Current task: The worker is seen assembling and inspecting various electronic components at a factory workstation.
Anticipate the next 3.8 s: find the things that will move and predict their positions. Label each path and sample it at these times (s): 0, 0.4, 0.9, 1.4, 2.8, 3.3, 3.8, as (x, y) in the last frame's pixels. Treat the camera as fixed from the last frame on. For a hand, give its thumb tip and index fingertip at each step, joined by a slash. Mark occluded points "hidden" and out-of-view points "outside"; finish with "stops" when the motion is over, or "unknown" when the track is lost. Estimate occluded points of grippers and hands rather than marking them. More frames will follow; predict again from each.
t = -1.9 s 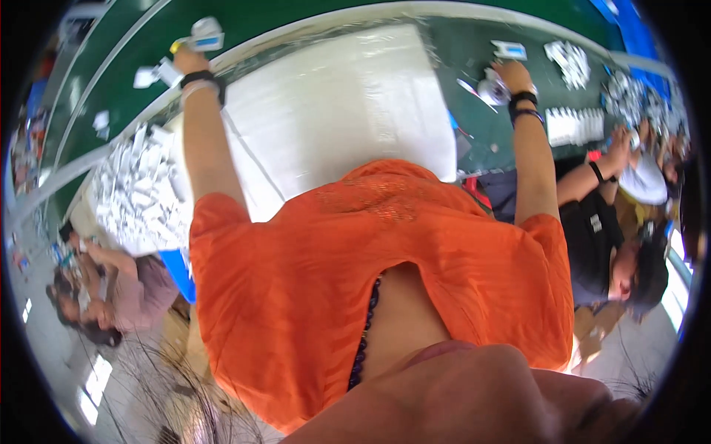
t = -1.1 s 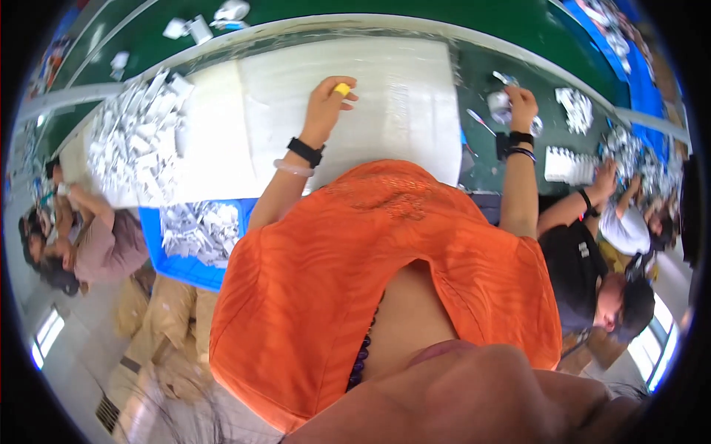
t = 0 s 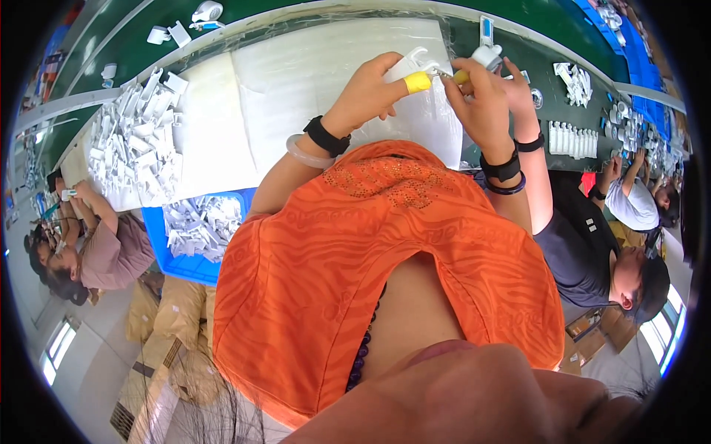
white mini fan assembly with blue battery: (422, 73) (432, 91) (422, 86) (435, 78) (429, 77) (423, 85) (420, 84)
left hand: (417, 80)/(413, 77) (418, 82)/(427, 100) (409, 76)/(426, 60) (412, 97)/(433, 69) (431, 92)/(437, 84) (436, 96)/(446, 82) (437, 98)/(449, 83)
right hand: (445, 83)/(453, 78) (446, 89)/(457, 85) (445, 91)/(453, 84) (439, 95)/(445, 87) (440, 94)/(444, 87) (441, 98)/(444, 92) (440, 101)/(445, 94)

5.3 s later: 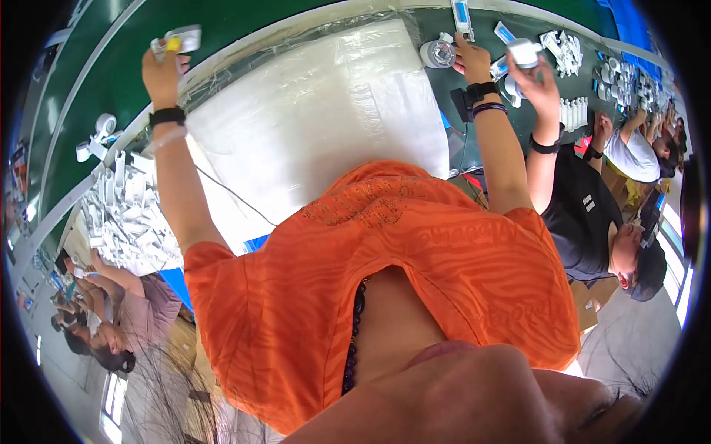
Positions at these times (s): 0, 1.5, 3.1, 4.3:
white mini fan assembly with blue battery: (178, 41) (112, 150) stops
white mini fan assembly with blue battery: (447, 44) (381, 192) (395, 166) (107, 104)
white mini fan assembly with blue battery: (520, 48) (520, 48) (520, 48) (480, 25)
left hand: (175, 45)/(172, 44) (383, 136)/(392, 118) (399, 162)/(403, 140) (156, 107)/(148, 100)
right hand: (458, 36)/(454, 45) (412, 139)/(420, 133) (409, 154)/(410, 152) (490, 22)/(488, 28)

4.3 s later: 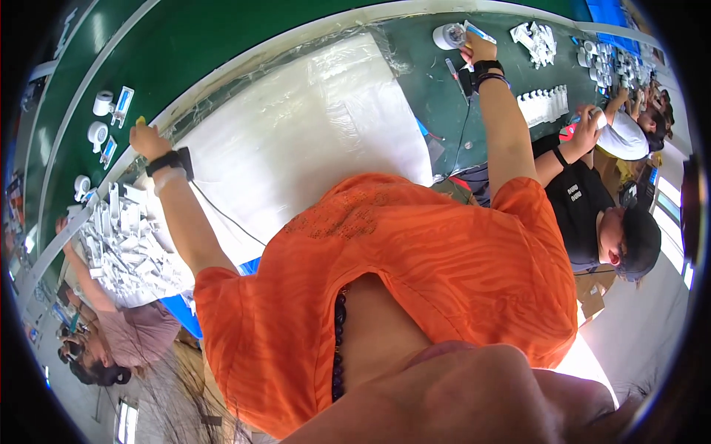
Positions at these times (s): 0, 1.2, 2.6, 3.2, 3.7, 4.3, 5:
white mini fan assembly with blue battery: (458, 36) (362, 157) (377, 169) (379, 173) (368, 166) (155, 80) (128, 91)
left hand: (152, 124)/(145, 117) (360, 165)/(357, 143) (368, 181)/(385, 146) (383, 185)/(391, 150) (362, 164)/(374, 143) (153, 84)/(149, 88) (391, 78)/(402, 61)
right hand: (468, 32)/(466, 38) (394, 172)/(397, 166) (393, 169)/(392, 168) (395, 169)/(394, 172) (378, 167)/(380, 165) (423, 70)/(433, 72) (424, 85)/(432, 83)

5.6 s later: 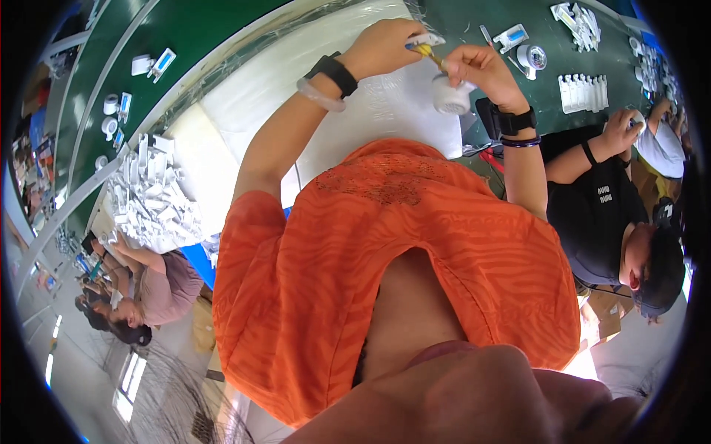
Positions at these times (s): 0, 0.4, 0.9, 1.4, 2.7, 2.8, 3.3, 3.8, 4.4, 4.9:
white mini fan assembly with blue battery: (440, 70) (374, 113) (359, 188) (360, 214) (364, 198) (365, 199) (362, 212) (358, 125) (200, 144) (107, 173)
white mini fan assembly with blue battery: hidden hidden hidden hidden (444, 58) (444, 58) (444, 58) (444, 58) (457, 48) (377, 107)
left hand: (422, 52)/(420, 36) (394, 80)/(403, 76) (391, 110)/(407, 84) (388, 122)/(409, 92) (397, 126)/(405, 108) (397, 130)/(406, 117) (405, 134)/(418, 120) (356, 87)/(371, 80) (212, 20)/(199, 20) (399, 110)/(403, 101)
right hand: (452, 61)/(449, 66) (422, 79)/(432, 79) (419, 109)/(420, 102) (418, 117)/(416, 113) (411, 126)/(410, 124) (413, 127)/(412, 126) (417, 137)/(416, 138) (398, 100)/(402, 82) (464, 39)/(464, 42) (409, 107)/(404, 97)

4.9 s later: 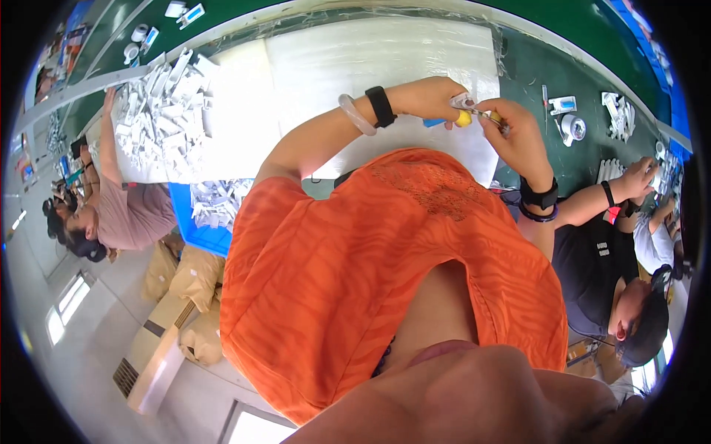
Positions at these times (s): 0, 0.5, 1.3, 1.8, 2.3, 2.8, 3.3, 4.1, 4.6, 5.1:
white mini fan assembly with blue battery: (459, 110) (469, 102) (485, 107) (486, 110) (486, 111) (488, 114) (503, 119) outside outside outside
white mini fan assembly with blue battery: (569, 119) (569, 119) (569, 119) (569, 119) (569, 119) (569, 119) (569, 119) (569, 119) (561, 107) (551, 106)
left hand: (467, 123)/(470, 117) (465, 82)/(476, 78) (467, 114)/(485, 92) (469, 117)/(485, 100) (465, 116)/(486, 99) (474, 121)/(483, 103) (461, 108)/(475, 98) outside (329, 17)/(334, 8) (375, 48)/(384, 45)
right hand: (482, 123)/(481, 113) (491, 109)/(499, 101) (485, 116)/(490, 107) (487, 118)/(491, 109) unknown

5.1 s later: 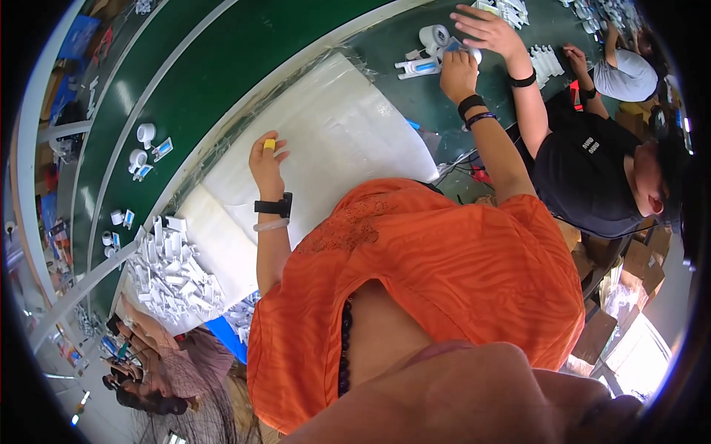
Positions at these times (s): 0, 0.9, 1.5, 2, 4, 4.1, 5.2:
white mini fan assembly with blue battery: (439, 61) (406, 60) (351, 136) (348, 167) (345, 157) (345, 158) (188, 107)
white mini fan assembly with blue battery: (431, 40) (431, 40) (431, 40) (431, 40) (431, 40) (431, 40) (464, 52)
left hand: (270, 141)/(275, 133) (317, 138)/(325, 130) (348, 134)/(354, 129) (320, 170)/(334, 153) (347, 164)/(348, 143) (347, 164)/(349, 144) (184, 122)/(192, 115)
right hand: (449, 67)/(448, 60) (392, 73)/(397, 78) (363, 125)/(357, 111) (358, 163)/(356, 165) (360, 155)/(354, 151) (360, 155)/(354, 152) (461, 73)/(459, 65)

